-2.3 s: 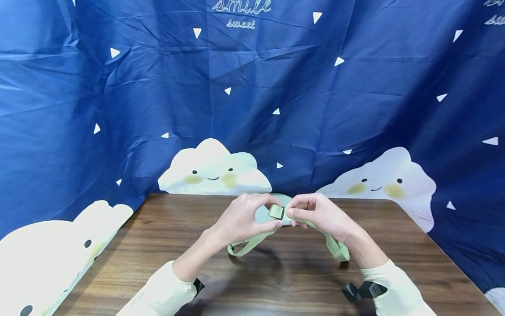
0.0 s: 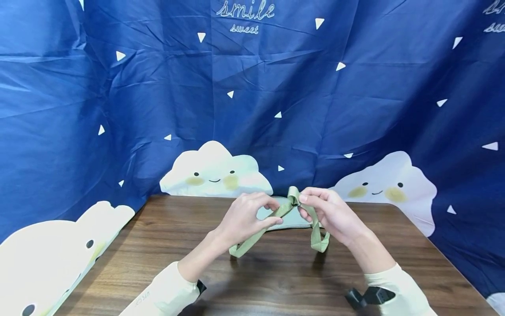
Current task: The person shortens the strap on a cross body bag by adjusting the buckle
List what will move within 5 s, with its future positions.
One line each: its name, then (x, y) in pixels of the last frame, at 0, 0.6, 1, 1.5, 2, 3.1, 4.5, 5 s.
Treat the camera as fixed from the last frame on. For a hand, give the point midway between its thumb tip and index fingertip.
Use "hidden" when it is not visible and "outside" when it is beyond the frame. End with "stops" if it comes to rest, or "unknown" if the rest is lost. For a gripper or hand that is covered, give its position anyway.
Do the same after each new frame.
right hand: (306, 203) (307, 201) (295, 213) (300, 214) (296, 217) (300, 215) (294, 215) (297, 209)

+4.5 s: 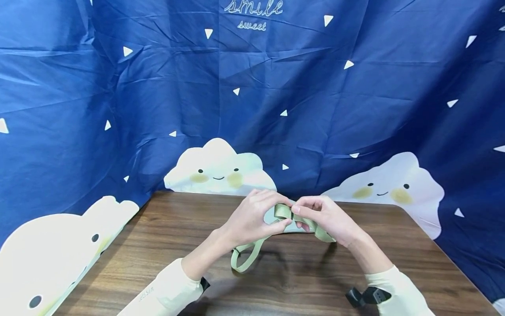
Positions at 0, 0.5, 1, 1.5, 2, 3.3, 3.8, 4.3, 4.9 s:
right hand: (299, 215) (303, 209) (307, 202) (314, 196) (331, 187) (306, 210) (304, 211) stops

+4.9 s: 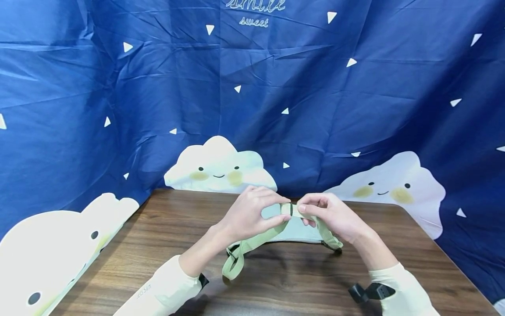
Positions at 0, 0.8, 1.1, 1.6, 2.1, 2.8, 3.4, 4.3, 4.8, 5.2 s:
left hand: (295, 211) (294, 212) (296, 213) (295, 214) (295, 213) (292, 217) (280, 211) (291, 211) stops
right hand: (304, 212) (306, 214) (304, 214) (303, 214) (301, 215) (316, 202) (326, 195) (301, 213) (298, 214) (305, 213)

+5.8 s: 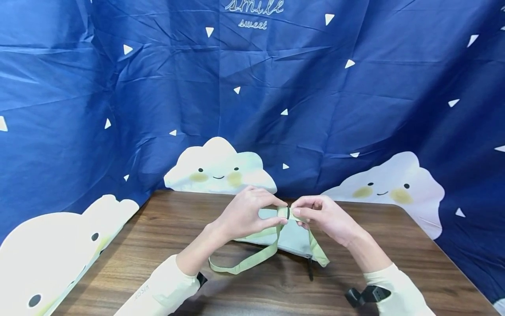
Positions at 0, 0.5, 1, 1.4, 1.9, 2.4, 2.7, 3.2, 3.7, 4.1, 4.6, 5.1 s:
left hand: (291, 215) (292, 217) (291, 216) (291, 215) (292, 217) (295, 216) (292, 217) (278, 201) (273, 199) (296, 209) (290, 210) (291, 213)
right hand: (299, 214) (298, 217) (300, 217) (299, 217) (299, 219) (299, 220) (305, 214) (320, 198) (330, 191) (309, 207) (301, 216) (299, 215)

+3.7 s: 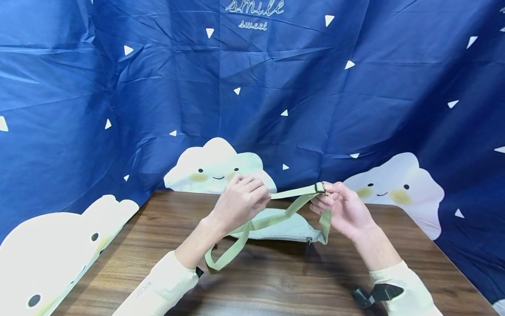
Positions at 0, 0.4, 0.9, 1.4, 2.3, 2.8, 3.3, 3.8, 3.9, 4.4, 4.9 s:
left hand: (273, 199) (296, 210) (290, 211) (291, 214) (293, 214) (291, 214) (289, 211) (292, 216) stops
right hand: (330, 191) (309, 207) (301, 216) (299, 216) (299, 217) (302, 217) (303, 217) (299, 218) (299, 217) (298, 219) (306, 215)

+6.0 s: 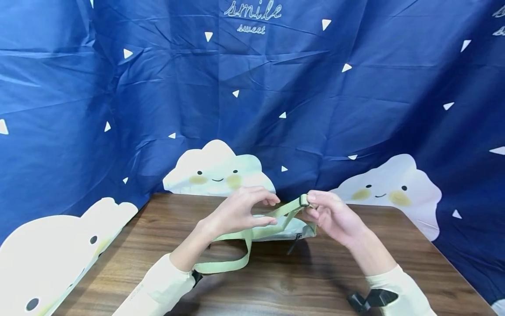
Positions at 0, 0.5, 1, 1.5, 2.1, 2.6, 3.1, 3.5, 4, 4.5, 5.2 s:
light green crossbody bag with strap: (275, 228) (274, 231) (271, 218) (269, 217) (268, 216) (268, 218) (268, 216) (267, 217) (266, 221) (267, 229) (284, 225)
right hand: (314, 203) (295, 217) (295, 220) (295, 217) (293, 218) (293, 218) (296, 217) (296, 215) (290, 214) (292, 212) (309, 199)

